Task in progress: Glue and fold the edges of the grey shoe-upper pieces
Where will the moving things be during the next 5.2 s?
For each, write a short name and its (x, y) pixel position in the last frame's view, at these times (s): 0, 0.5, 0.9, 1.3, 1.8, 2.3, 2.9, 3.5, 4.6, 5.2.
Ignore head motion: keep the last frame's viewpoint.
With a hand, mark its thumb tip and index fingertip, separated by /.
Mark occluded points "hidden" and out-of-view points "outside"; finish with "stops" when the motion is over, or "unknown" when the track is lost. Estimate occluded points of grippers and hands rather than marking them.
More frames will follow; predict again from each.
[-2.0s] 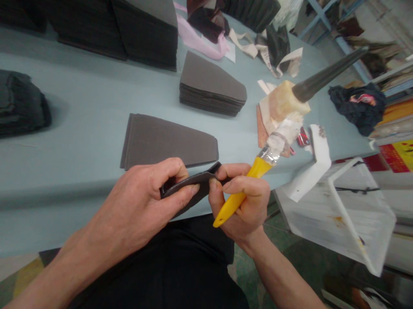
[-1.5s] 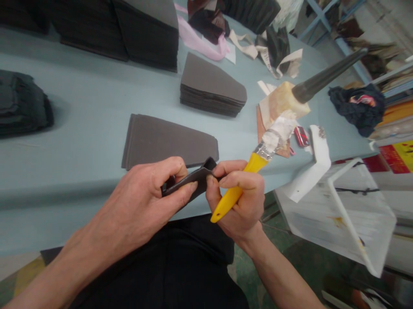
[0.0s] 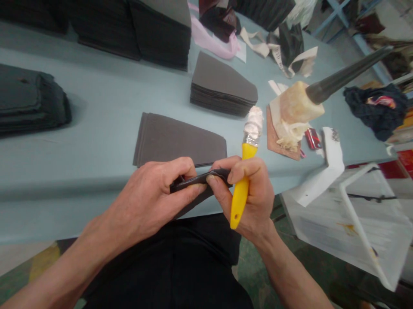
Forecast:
yellow-handled glue brush: (247, 163) (261, 165) (293, 157) (339, 158) (335, 166) (304, 167) (285, 167) (280, 170) hidden (250, 165)
grey shoe-upper piece: (201, 185) (199, 195) (215, 188) (224, 190) (231, 187) (219, 189) (217, 191) (206, 199) (195, 184) (179, 173)
left hand: (199, 184)/(182, 195) (205, 188)/(166, 198) (198, 203)/(184, 199) (183, 202)/(176, 201) (182, 193)/(182, 190) (170, 179)/(181, 189) (170, 204)/(190, 197) (168, 197)/(154, 208) (140, 165)/(158, 174) (146, 171)/(133, 186)
right hand: (209, 180)/(228, 184) (217, 185)/(240, 197) (237, 177)/(270, 191) (259, 180)/(305, 208) (288, 172)/(323, 180) (273, 168)/(295, 176) (262, 167)/(280, 174) (258, 169)/(277, 175) unknown

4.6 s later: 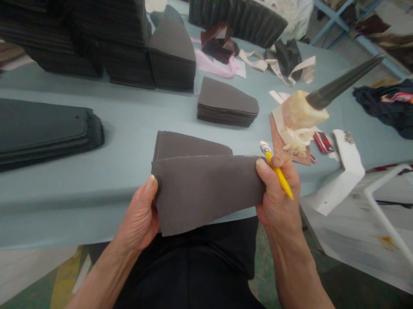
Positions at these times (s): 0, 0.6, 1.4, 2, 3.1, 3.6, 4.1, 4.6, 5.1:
yellow-handled glue brush: hidden (256, 172) (248, 145) (245, 147) (246, 154) (241, 156) (237, 158) (237, 160) (241, 160)
grey shoe-upper piece: (206, 191) (190, 179) (192, 149) (195, 154) (194, 157) (179, 151) (180, 150) (187, 152) (190, 150)
left hand: (161, 175)/(173, 182) (165, 179)/(153, 194) (167, 150)/(149, 161) (171, 153)/(153, 166) (133, 136)/(147, 140) (118, 136)/(149, 136) (118, 134)/(155, 135) (127, 139)/(151, 137) (139, 154)/(151, 142)

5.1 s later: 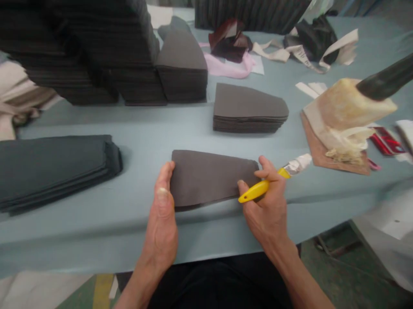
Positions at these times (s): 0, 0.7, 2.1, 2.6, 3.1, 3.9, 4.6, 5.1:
yellow-handled glue brush: (274, 179) (246, 181) (191, 201) (186, 206) (230, 216) (258, 198) (294, 162) (288, 167)
grey shoe-upper piece: (212, 177) (200, 175) (200, 175) (200, 175) (200, 175) (200, 175) (200, 175) hidden
dark blue-grey shoe-upper piece: (48, 164) (48, 164) (141, 209) (140, 218) (174, 213) (183, 213) (223, 171) (220, 175)
left hand: (156, 188)/(167, 164) (102, 188)/(101, 174) (135, 223)/(136, 222) (110, 258)/(131, 245) (117, 245)/(132, 236) (135, 227)/(132, 226) (177, 180)/(164, 187) (182, 189)/(165, 197)
right hand: (238, 183)/(251, 176) (217, 192)/(230, 183) (151, 210)/(170, 204) (155, 204)/(164, 214) (202, 215)/(213, 222) (228, 198)/(238, 206) (264, 164)/(280, 160) (260, 170)/(274, 168)

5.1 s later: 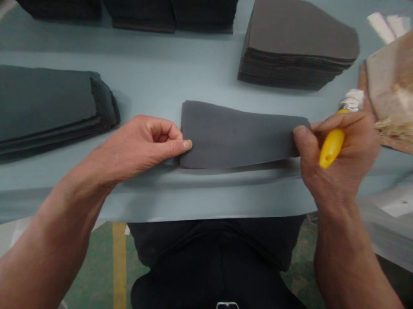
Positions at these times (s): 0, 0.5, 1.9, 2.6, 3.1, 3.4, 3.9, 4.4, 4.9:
yellow-handled glue brush: (339, 130) (324, 133) (325, 130) (344, 127) (341, 137) (296, 142) (302, 143) outside outside
dark blue-grey shoe-upper piece: (240, 136) (235, 137) (218, 137) (212, 136) (222, 139) (220, 140) stops
right hand: (293, 134)/(313, 132) (286, 136)/(305, 136) (284, 133)/(301, 135) (301, 131)/(316, 133) (295, 142)/(306, 148) (267, 149)/(272, 154) (272, 148)/(276, 154) outside/(407, 81) outside/(384, 33)

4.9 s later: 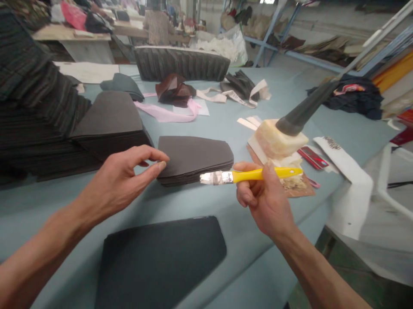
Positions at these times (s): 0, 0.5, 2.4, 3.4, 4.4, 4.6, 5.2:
yellow-handled glue brush: (250, 175) (223, 167) (192, 158) (253, 139) (193, 150) (188, 153) (247, 140)
left hand: (167, 165)/(167, 165) (179, 153)/(189, 155) unknown
right hand: (265, 158)/(231, 169) (224, 159)/(218, 167) (164, 161)/(178, 171) (226, 144)/(238, 150) (159, 151)/(177, 164) (155, 158)/(176, 164) (219, 144)/(234, 152)

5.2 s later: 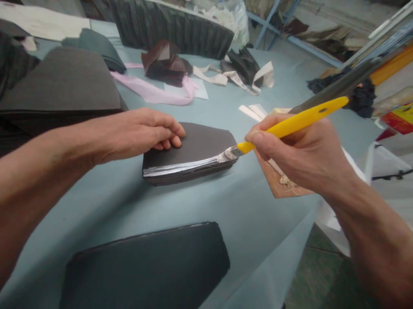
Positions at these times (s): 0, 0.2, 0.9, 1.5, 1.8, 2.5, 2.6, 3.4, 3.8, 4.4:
yellow-handled glue brush: (277, 131) (297, 105) (174, 80) (180, 90) (203, 92) (244, 105) (248, 106) (277, 101) (244, 107) (326, 141)
left hand: (174, 135)/(184, 140) (181, 141)/(188, 147) (176, 160)/(188, 161) (177, 155)/(185, 165) (181, 141)/(188, 155) (183, 149)/(188, 151) (183, 148)/(187, 151) (185, 147)/(184, 149) (189, 146)/(187, 150) (197, 172)/(186, 148)
right hand: (236, 135)/(250, 147) (257, 98)/(264, 124) (139, 62)/(162, 97) (150, 78)/(175, 107) (177, 83)/(193, 107) (227, 97)/(230, 115) (233, 98)/(235, 116) (257, 88)/(258, 111) (227, 95)/(229, 114) (297, 127)/(295, 145)

